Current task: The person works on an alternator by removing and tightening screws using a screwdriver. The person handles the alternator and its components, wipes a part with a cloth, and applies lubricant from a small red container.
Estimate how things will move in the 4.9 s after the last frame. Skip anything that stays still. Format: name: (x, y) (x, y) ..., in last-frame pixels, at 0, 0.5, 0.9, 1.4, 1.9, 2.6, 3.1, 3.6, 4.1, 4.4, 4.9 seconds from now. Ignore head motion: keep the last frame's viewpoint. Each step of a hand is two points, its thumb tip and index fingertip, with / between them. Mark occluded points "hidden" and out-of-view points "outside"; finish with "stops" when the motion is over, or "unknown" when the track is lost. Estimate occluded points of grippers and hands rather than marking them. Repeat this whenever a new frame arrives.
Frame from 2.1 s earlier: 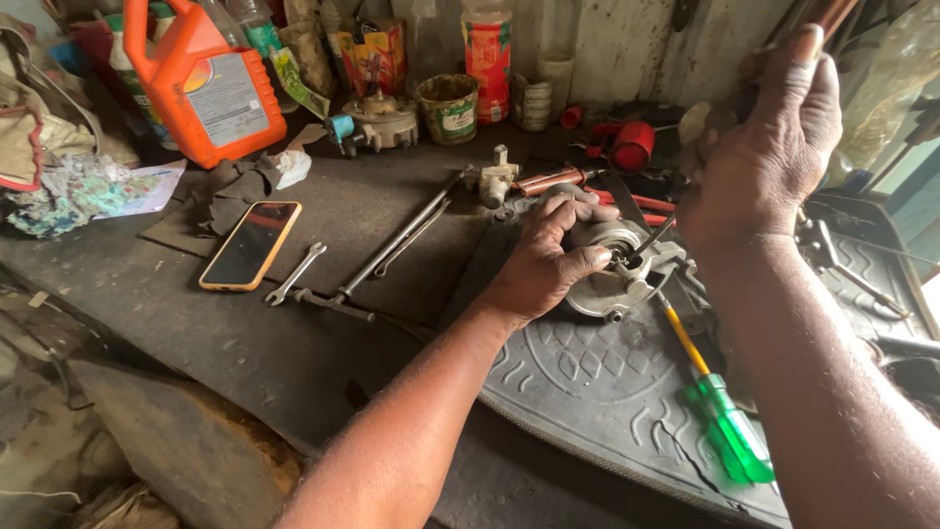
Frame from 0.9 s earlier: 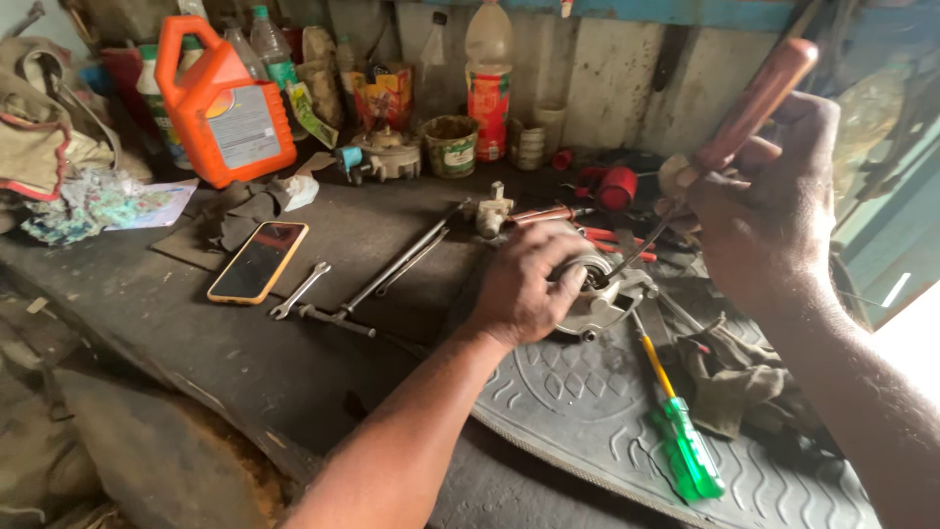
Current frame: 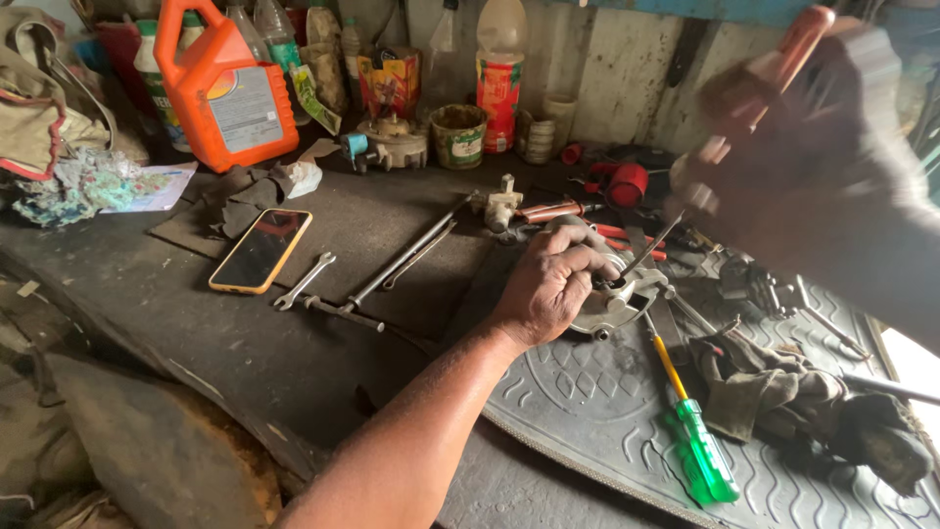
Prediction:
long screwdriver with reddish-brown handle: (720, 159) (767, 220) (772, 167) (764, 166) (783, 255) (744, 180) (752, 243) (739, 169) (710, 161) (716, 155) (741, 173)
silver metal alternator: (608, 282) (596, 269) (608, 267) (600, 267) stops
left hand: (586, 274)/(608, 273) (589, 279)/(599, 280) (587, 256)/(578, 231) (577, 264)/(586, 266) (572, 266)/(583, 271) stops
right hand: (903, 15)/(847, 61) (685, 267)/(704, 245) (677, 252)/(693, 235) (677, 252)/(697, 230) (665, 288)/(695, 284) (681, 249)/(696, 230) (678, 278)/(691, 259) (681, 251)/(691, 227) (654, 256)/(670, 229) (675, 239)/(690, 215) (676, 255)/(689, 230)

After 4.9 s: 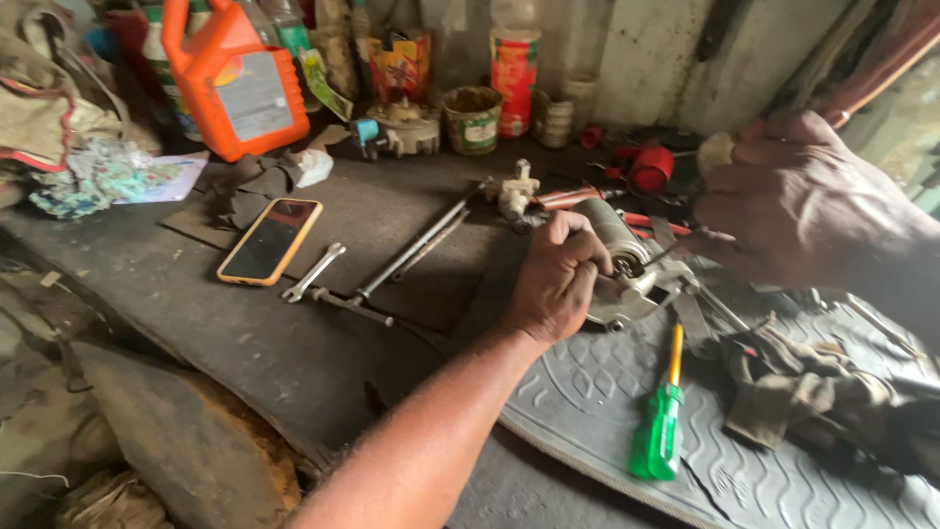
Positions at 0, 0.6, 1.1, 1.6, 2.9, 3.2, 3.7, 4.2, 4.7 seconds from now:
long screwdriver with reddish-brown handle: (786, 159) (805, 158) (763, 140) (805, 206) (828, 264) (795, 150) (773, 146) (776, 142) (818, 225)
right hand: (709, 249)/(724, 222) (725, 250)/(731, 217) (687, 240)/(692, 206) (714, 264)/(729, 249) (724, 280)/(753, 278) (712, 235)/(724, 213) (688, 226)/(690, 195) (712, 236)/(745, 212) (706, 259)/(735, 245)

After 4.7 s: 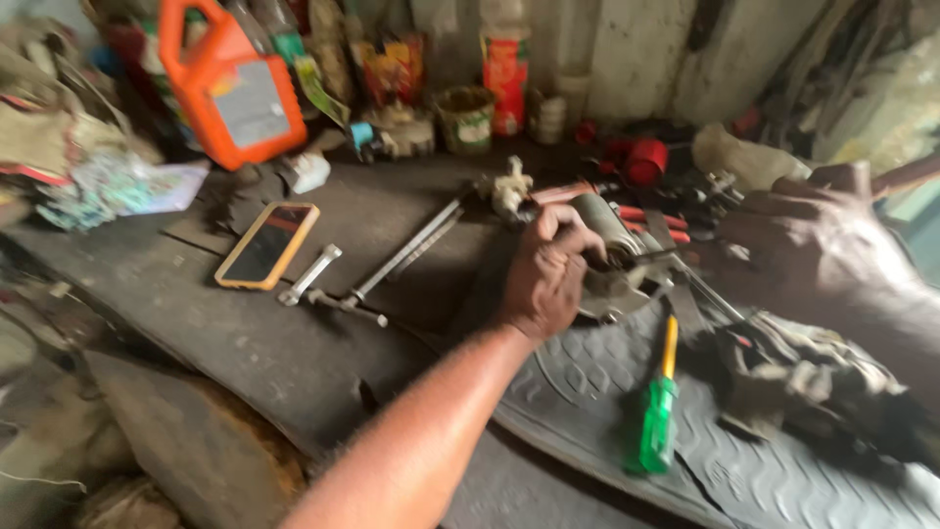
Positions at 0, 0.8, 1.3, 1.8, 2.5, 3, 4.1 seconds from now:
long screwdriver with reddish-brown handle: (801, 209) (803, 212) (767, 152) (729, 167) (765, 183) (748, 184) (774, 204)
right hand: (691, 248)/(720, 232) (708, 259)/(734, 256) (692, 245)/(684, 208) (665, 234)/(677, 207) (703, 224)/(718, 195) (676, 242)/(711, 217) (688, 257)/(727, 239)

